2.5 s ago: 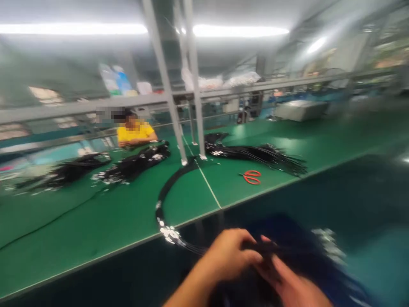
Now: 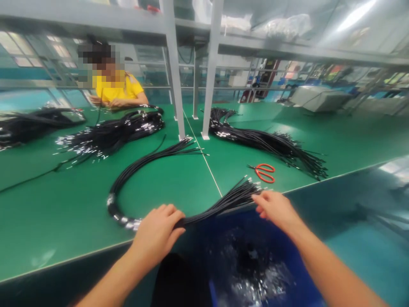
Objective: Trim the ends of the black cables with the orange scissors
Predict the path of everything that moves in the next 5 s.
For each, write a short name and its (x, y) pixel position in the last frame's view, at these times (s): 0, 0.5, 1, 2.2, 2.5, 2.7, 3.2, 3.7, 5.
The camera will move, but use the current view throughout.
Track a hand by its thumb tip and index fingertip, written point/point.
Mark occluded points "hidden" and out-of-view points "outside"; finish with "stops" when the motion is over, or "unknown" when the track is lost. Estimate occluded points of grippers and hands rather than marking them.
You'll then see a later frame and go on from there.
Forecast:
bundle of black cables with white labels: (128, 223) (136, 220) (137, 221) (136, 212) (132, 212) (136, 214) (135, 214) (128, 212) (138, 215)
left hand: (184, 226)/(187, 219) (198, 202)/(198, 202) (201, 197)/(201, 198) (126, 176)/(127, 170) (190, 199)/(188, 199) (189, 198)/(188, 205) (185, 195)/(186, 203) (189, 201)/(186, 208) (241, 258)/(237, 265)
right hand: (251, 191)/(247, 192) (234, 228)/(227, 224) (226, 228)/(214, 204) (219, 218)/(220, 196) (219, 219)/(220, 196) (219, 213)/(221, 192) (219, 198)/(228, 183) (225, 209)/(228, 190) (258, 169)/(259, 165)

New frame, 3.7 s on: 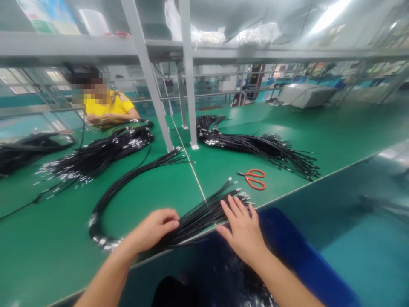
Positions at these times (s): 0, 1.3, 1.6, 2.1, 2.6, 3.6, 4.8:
orange-handled scissors: (253, 178) (251, 179) (277, 182) (330, 293) (331, 302) outside outside
bundle of black cables with white labels: (109, 244) (117, 248) stops
single black cable: hidden hidden hidden (200, 230) (207, 249) (214, 261) hidden
left hand: (179, 220)/(176, 229) (235, 284)/(231, 293) (229, 270)/(230, 280) (242, 235)/(239, 223) (253, 261)/(259, 257) (267, 272)/(276, 285) (219, 236)/(221, 207)
right hand: (219, 224)/(220, 202) (251, 176)/(252, 171) (274, 180)/(270, 174) (318, 268)/(296, 250) unknown

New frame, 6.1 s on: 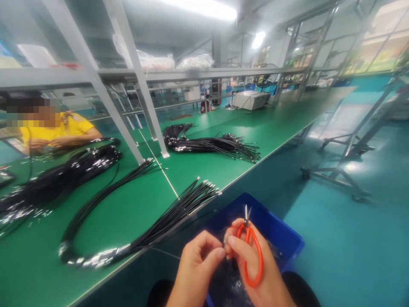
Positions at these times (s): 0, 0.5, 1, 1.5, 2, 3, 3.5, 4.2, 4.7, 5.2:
orange-handled scissors: (250, 247) (247, 248) (245, 245) (244, 242) (243, 240) (238, 249) (229, 260) (222, 263) (224, 263) (227, 266)
single black cable: (178, 258) (172, 254) (170, 254) (165, 251) (167, 256) (164, 256) (160, 250) (166, 246) (169, 248) (169, 247)
left hand: (225, 247)/(221, 254) (222, 234)/(221, 243) (213, 230)/(214, 233) (210, 234)/(216, 231) (216, 237)/(217, 244) (214, 238)/(212, 247) (205, 234)/(207, 237) (208, 236)/(211, 239) stops
right hand: (230, 235)/(234, 226) (225, 236)/(229, 227) (229, 232)/(229, 225) (227, 229)/(227, 222) (222, 226)/(228, 215) (219, 228)/(223, 223) (220, 248)/(217, 239) (203, 267)/(213, 257) (204, 262)/(217, 257) (211, 274)/(222, 266)

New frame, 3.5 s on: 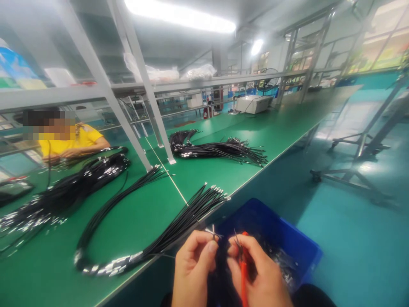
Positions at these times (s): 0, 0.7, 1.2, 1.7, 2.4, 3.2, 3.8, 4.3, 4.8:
orange-handled scissors: (243, 269) (236, 272) (238, 272) (241, 275) (251, 272) (256, 258) (255, 259) (256, 262) (257, 270)
single black cable: (173, 257) (177, 253) (180, 255) (181, 254) (187, 256) (185, 261) (186, 265) (179, 263) (177, 261)
left hand: (216, 240)/(218, 244) (220, 243)/(223, 246) (222, 244)/(225, 246) (221, 243)/(224, 244) (228, 243)/(232, 247) (226, 245)/(229, 251) (230, 249)/(233, 259) (224, 244)/(224, 254) (223, 246)/(223, 255)
right hand: (233, 255)/(229, 245) (216, 276)/(225, 265) (217, 270)/(230, 265) (225, 284)/(236, 275) (237, 263)/(245, 252) (239, 247)/(244, 238) (232, 239)/(242, 233) (235, 259)/(242, 247) (245, 286)/(237, 276)

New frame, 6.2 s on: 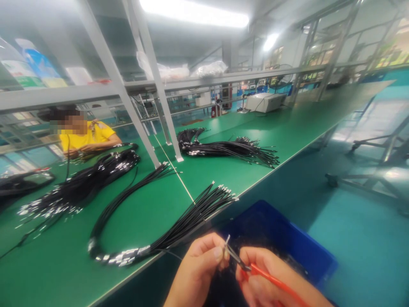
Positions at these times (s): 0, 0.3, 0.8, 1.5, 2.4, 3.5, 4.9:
orange-handled scissors: (259, 272) (256, 278) (287, 258) (264, 277) (270, 279) (298, 252) (274, 253)
single black cable: (178, 257) (179, 257) (189, 258) (181, 260) (181, 258) hidden hidden
left hand: (226, 249)/(225, 260) (226, 248)/(224, 259) (237, 252)/(239, 259) (231, 248)/(231, 260) (232, 251)/(231, 261) (235, 234)/(233, 230) (254, 243)/(255, 238)
right hand: (248, 282)/(238, 275) (244, 299)/(244, 280) (260, 246)/(260, 242) (257, 288)/(248, 283) (257, 293)/(253, 275) (279, 233)/(278, 225) (250, 233)/(261, 225)

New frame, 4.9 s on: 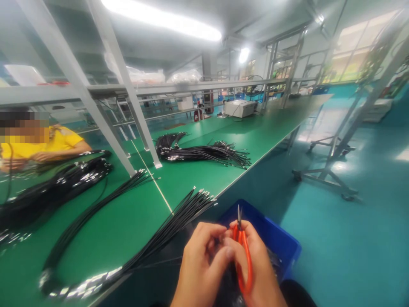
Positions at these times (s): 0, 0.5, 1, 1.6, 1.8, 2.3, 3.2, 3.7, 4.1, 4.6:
orange-handled scissors: (242, 249) (236, 253) (233, 252) (237, 245) (232, 250) (240, 253) (229, 261) (221, 275) (221, 272) (220, 268)
single black cable: (177, 258) (167, 265) (162, 266) (158, 268) (158, 269) (161, 266) (157, 270) (152, 269) (154, 267) (160, 265)
left hand: (226, 243)/(226, 238) (215, 239)/(216, 241) (207, 237)/(210, 233) (214, 244)/(211, 251) (214, 245)/(210, 254) (213, 246)/(212, 255) (212, 247)/(205, 255) (198, 236)/(194, 242) (202, 242)/(199, 246) (207, 240)/(205, 244)
right hand: (221, 233)/(232, 225) (221, 242)/(228, 237) (220, 237)/(223, 236) (217, 229)/(225, 222) (212, 232)/(225, 226) (220, 232)/(233, 226) (214, 240)/(218, 237) (204, 285)/(209, 270) unknown

